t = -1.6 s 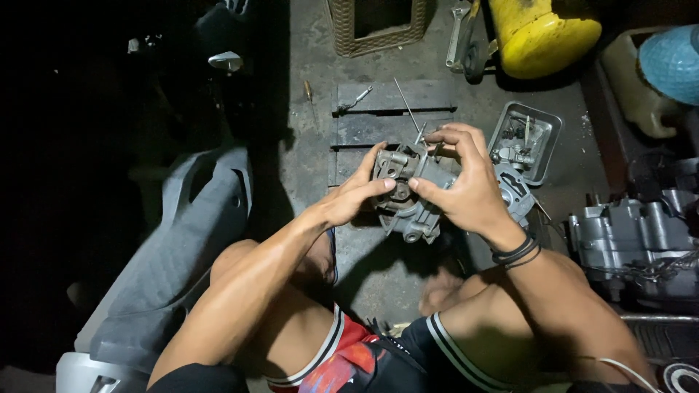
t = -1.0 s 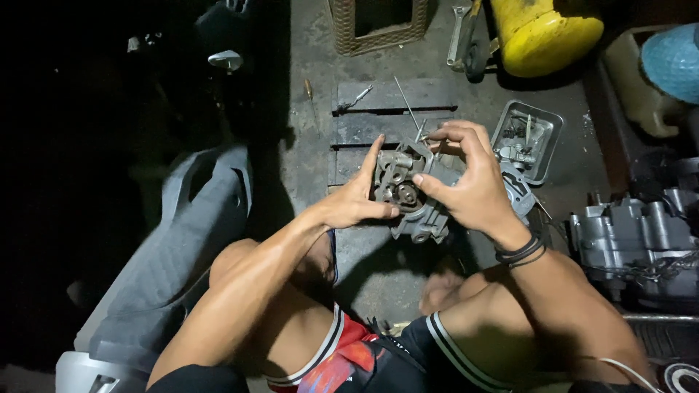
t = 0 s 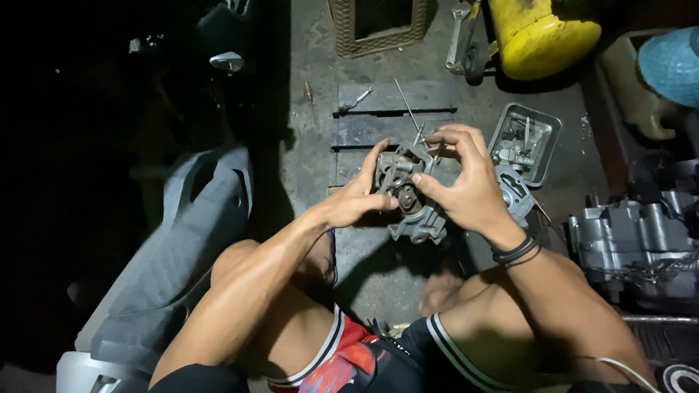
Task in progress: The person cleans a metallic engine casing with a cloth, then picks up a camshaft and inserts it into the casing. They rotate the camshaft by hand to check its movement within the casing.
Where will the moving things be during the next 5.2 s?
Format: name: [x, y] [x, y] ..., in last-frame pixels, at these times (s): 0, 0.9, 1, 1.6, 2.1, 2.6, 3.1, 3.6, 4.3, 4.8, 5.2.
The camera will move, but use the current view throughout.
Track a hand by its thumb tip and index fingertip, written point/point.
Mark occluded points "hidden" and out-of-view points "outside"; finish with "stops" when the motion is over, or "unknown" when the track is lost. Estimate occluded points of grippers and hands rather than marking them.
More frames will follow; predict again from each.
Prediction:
left hand: [399, 205]/[387, 140] [403, 219]/[392, 139] [405, 220]/[390, 136] [406, 188]/[387, 139] [400, 210]/[387, 138] [403, 225]/[394, 139] [407, 197]/[388, 141] [407, 220]/[396, 137] [407, 189]/[390, 139] [403, 220]/[389, 137] [409, 201]/[390, 141]

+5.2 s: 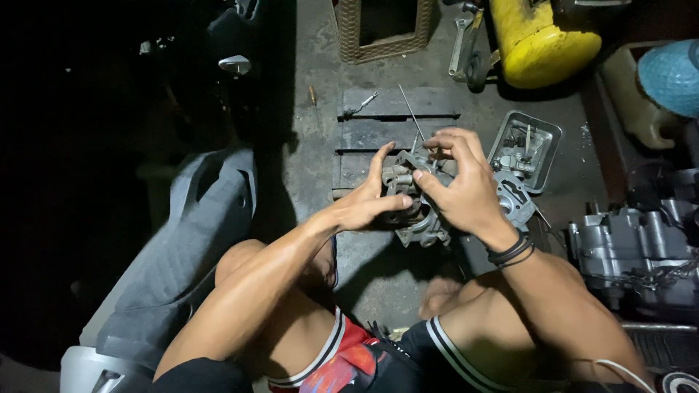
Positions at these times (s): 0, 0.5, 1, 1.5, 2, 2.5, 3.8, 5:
metal engine casing (cylinder head): [417, 198] [418, 197] [418, 197] [419, 197] [420, 197] [420, 197] [420, 198] [407, 172]
steel camshaft: [411, 207] [410, 207] [412, 208] [414, 208] [414, 209] [413, 208] [415, 210] [406, 174]
left hand: [414, 203]/[395, 144] [403, 212]/[393, 140] [417, 200]/[396, 143] [412, 204]/[395, 142] [415, 204]/[396, 142] [408, 215]/[394, 141] [411, 226]/[397, 141] [407, 191]/[376, 122]
right hand: [416, 174]/[429, 142] [417, 175]/[428, 144] [416, 173]/[428, 143] [418, 174]/[428, 143] [419, 175]/[429, 144] [418, 174]/[426, 143] [419, 173]/[428, 142] [426, 134]/[427, 121]

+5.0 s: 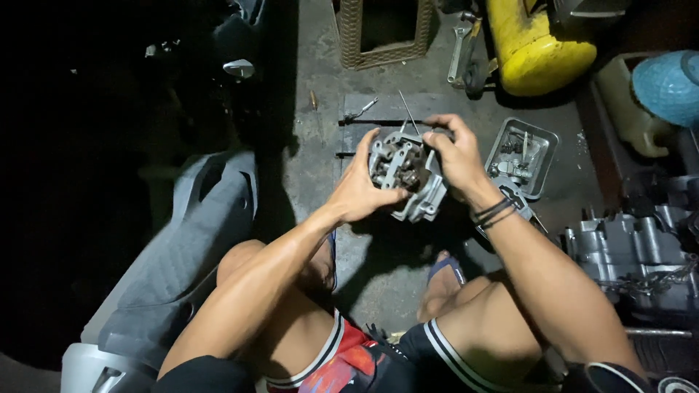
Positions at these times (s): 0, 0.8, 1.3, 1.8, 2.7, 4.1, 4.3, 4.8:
metal engine casing (cylinder head): [407, 175] [370, 158] [370, 152] [372, 157] stops
steel camshaft: [406, 177] [370, 157] stops
left hand: [407, 193]/[376, 126] [382, 171]/[343, 135] [384, 177]/[344, 135] [364, 178]/[347, 132] [356, 178]/[348, 130] stops
right hand: [426, 138]/[427, 124] [397, 156]/[391, 139] [396, 164]/[388, 141] [412, 157]/[403, 145] [407, 154]/[400, 141] [403, 147]/[396, 153] [410, 151]/[398, 146] [409, 141]/[399, 151]

